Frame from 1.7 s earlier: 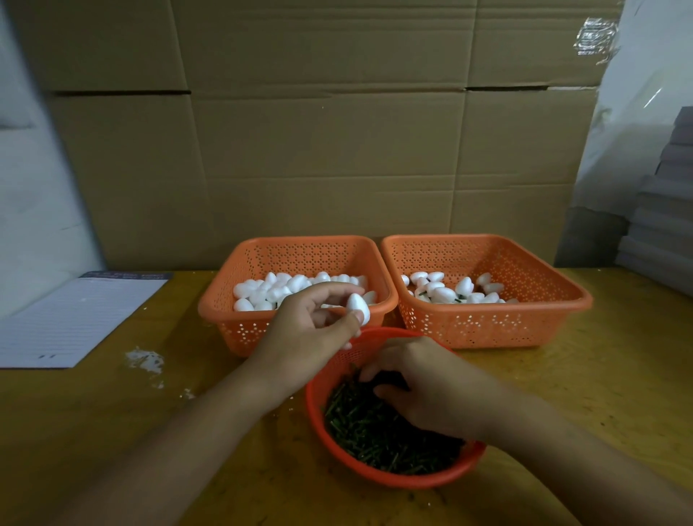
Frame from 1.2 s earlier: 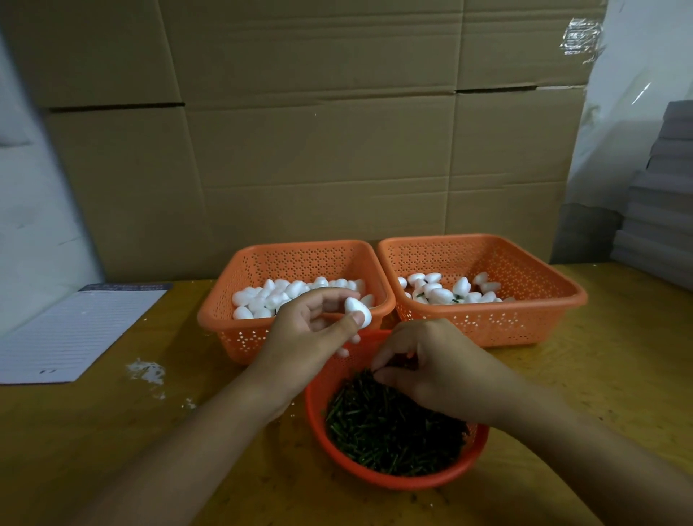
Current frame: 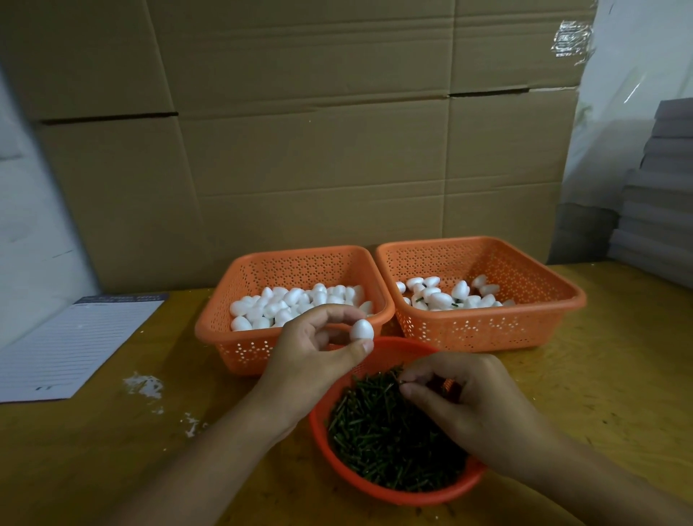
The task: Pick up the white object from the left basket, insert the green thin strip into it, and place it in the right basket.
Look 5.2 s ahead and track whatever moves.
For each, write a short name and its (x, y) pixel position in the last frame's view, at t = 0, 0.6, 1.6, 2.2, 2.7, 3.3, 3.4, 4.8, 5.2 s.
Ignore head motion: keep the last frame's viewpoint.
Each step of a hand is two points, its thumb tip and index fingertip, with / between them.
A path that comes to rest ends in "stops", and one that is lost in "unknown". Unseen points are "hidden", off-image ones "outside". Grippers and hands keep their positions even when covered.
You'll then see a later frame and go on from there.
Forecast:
white foam egg-shaped bud: (362, 332) (366, 329) (363, 329) (364, 335) (367, 338) (376, 341) (376, 341) (387, 339) (389, 323)
thin green stem: (398, 380) (392, 361) (398, 352) (396, 356) (400, 337) (395, 340) (395, 340) hidden hidden
left hand: (369, 345)/(367, 320) (376, 331)/(376, 310) (371, 335)/(375, 316) (370, 352)/(364, 326) (375, 350)/(372, 324) (387, 353)/(380, 328) (388, 352)/(382, 327) (390, 349)/(380, 314) (403, 340)/(385, 311)
right hand: (403, 388)/(398, 387) (393, 363)/(390, 370) (405, 356)/(401, 353) (402, 356)/(397, 355) (414, 333)/(402, 333) (403, 341)/(395, 342) (403, 340)/(397, 346) (392, 354)/(386, 364) (389, 346)/(387, 357)

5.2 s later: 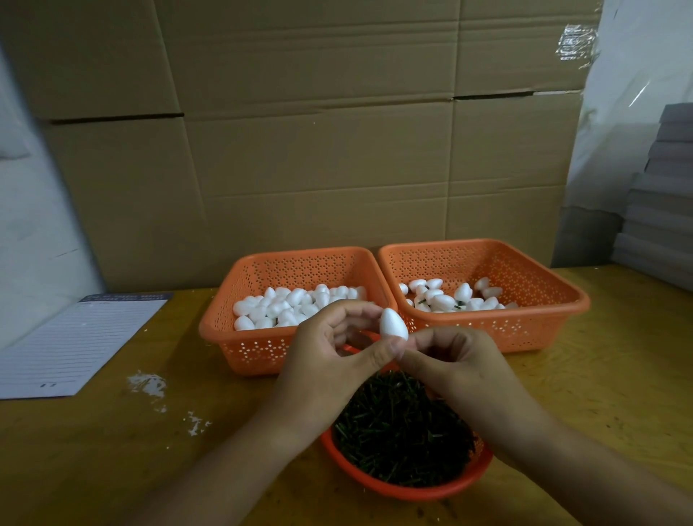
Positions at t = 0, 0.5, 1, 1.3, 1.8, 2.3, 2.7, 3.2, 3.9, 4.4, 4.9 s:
white foam egg-shaped bud: (393, 324) (393, 324) (397, 322) (397, 323) (399, 321) (398, 324) (392, 320) (395, 323) (452, 274) hidden hidden
left hand: (407, 341)/(389, 313) (409, 337)/(399, 305) (397, 336)/(400, 310) (394, 337)/(401, 308) (399, 335)/(400, 307) (397, 339)/(402, 310) (394, 336)/(388, 306) (398, 342)/(385, 323) (377, 343)/(387, 338) (368, 340)/(380, 337) (283, 289)/(292, 274)
right hand: (393, 347)/(390, 359) (397, 347)/(393, 356) (395, 344)/(388, 362) (399, 350)/(388, 363) (396, 345)/(391, 354) (399, 348)/(386, 358) (391, 349)/(391, 325) (404, 336)/(387, 322) (448, 273)/(455, 262) (380, 366)/(377, 364) (381, 442)/(356, 406)

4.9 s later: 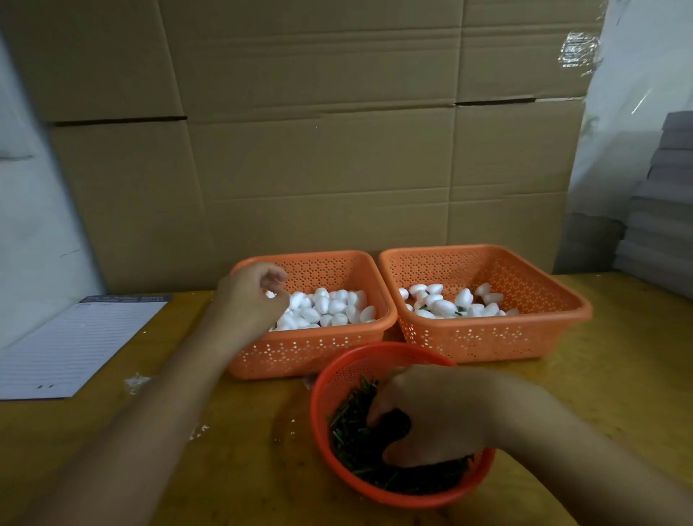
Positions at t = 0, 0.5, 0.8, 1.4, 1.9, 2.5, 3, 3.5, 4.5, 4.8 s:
white foam egg-shaped bud: hidden hidden hidden (301, 283) (324, 303) (323, 306) (319, 306) (317, 300) (327, 288) (324, 286)
left hand: (282, 292)/(292, 277) (267, 312)/(284, 302) (273, 312)/(287, 302) (306, 291)/(309, 280) (332, 321)/(332, 294) (328, 324)/(333, 292) (324, 322)/(334, 294) (326, 307)/(333, 283) (330, 288)/(335, 268) (314, 273)/(338, 287)
right hand: (378, 449)/(354, 412) (379, 448)/(357, 417) (378, 448)/(359, 416) (379, 448)/(360, 416) (374, 448)/(359, 417) (368, 392)/(363, 397) (365, 384)/(366, 381) (367, 389)/(364, 381) (365, 401)/(360, 391) (363, 400)/(359, 391)

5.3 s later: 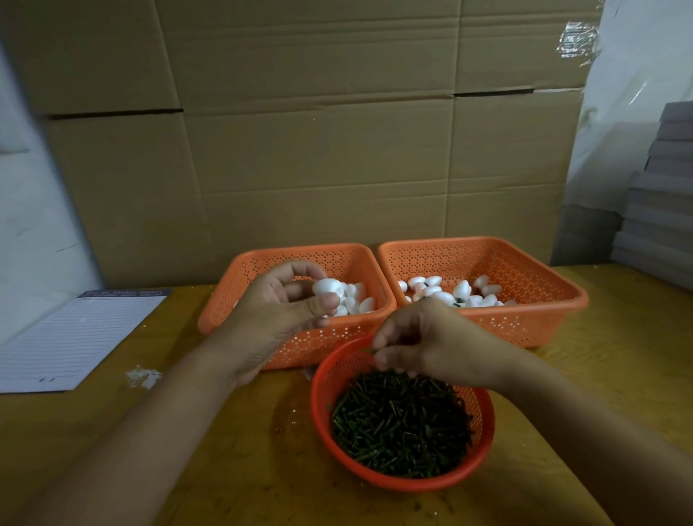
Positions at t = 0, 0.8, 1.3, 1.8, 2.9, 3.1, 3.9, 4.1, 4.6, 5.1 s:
white foam egg-shaped bud: (328, 290) (341, 301) (338, 301) (345, 309) (359, 302) (359, 296) (359, 300) (358, 300) (359, 289) (361, 299)
thin green stem: (374, 351) (364, 313) (364, 304) (365, 312) hidden hidden hidden hidden (361, 310) hidden
left hand: (345, 297)/(332, 275) (354, 321)/(351, 290) (356, 320)/(348, 288) (360, 333)/(351, 300) (373, 325)/(360, 276) (366, 310)/(355, 273) (352, 306)/(365, 291) (349, 304)/(365, 292) (356, 298)/(362, 277) (364, 316)/(368, 278)
right hand: (376, 357)/(378, 360) (377, 312)/(375, 319) (377, 298)/(380, 315) (369, 307)/(378, 326) (360, 331)/(360, 344) (354, 323)/(357, 339) (356, 329)/(357, 345) (355, 329)/(356, 348) (360, 316)/(358, 332) (358, 319)/(359, 331)

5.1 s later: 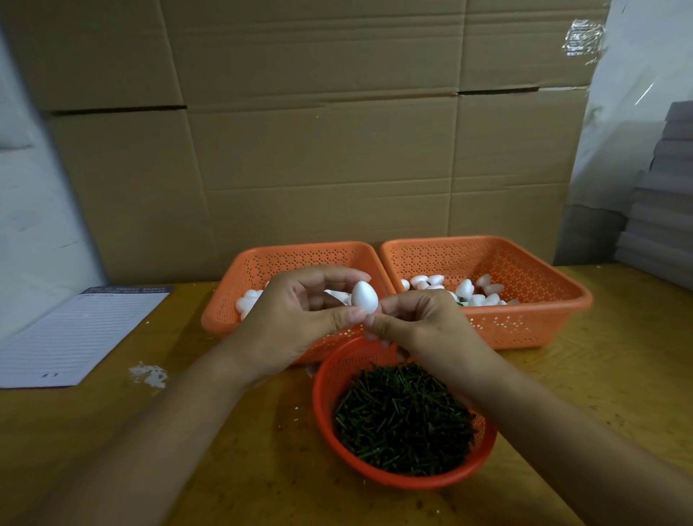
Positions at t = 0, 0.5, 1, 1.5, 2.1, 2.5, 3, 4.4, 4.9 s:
white foam egg-shaped bud: (365, 297) (362, 292) (355, 294) (361, 305) (367, 294) (368, 288) (365, 282) hidden hidden
left hand: (368, 314)/(372, 276) (363, 293)/(369, 276) (362, 294)/(362, 284) (363, 321)/(351, 301) (360, 296)/(360, 282) (363, 303)/(369, 283) (370, 296)/(364, 272) (281, 288)/(295, 279) (277, 297)/(296, 287)
right hand: (361, 317)/(362, 329) (356, 318)/(361, 335) (355, 315)/(361, 331) (378, 295)/(375, 317) (358, 319)/(355, 330) (359, 315)/(358, 335) (363, 307)/(359, 323) (476, 264)/(468, 270) (399, 422)/(366, 386)

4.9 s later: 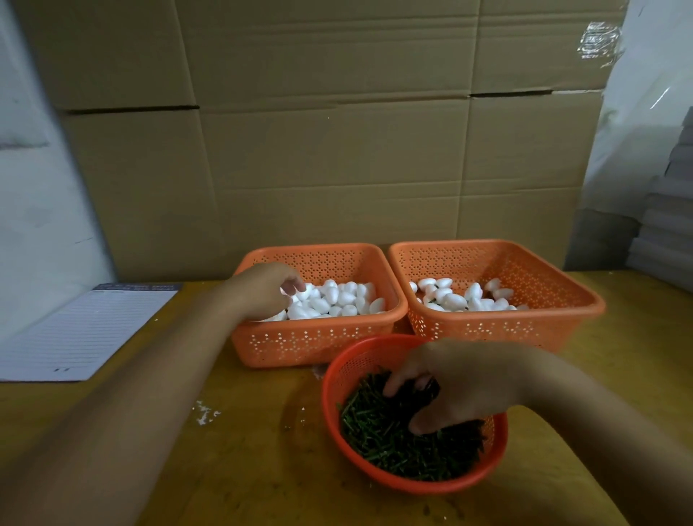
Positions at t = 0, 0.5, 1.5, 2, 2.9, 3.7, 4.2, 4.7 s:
left hand: (285, 297)/(304, 288) (298, 315)/(315, 306) (359, 314)/(360, 287) (364, 303)/(365, 278) (376, 325)/(385, 295) (360, 255)/(377, 301) (373, 285)/(381, 307) (366, 276)/(379, 291)
right hand: (407, 426)/(373, 389) (407, 425)/(376, 394) (406, 426)/(380, 394) (405, 426)/(379, 394) (405, 425)/(378, 390) (404, 423)/(379, 391) (397, 409)/(389, 402) (401, 395)/(399, 395)

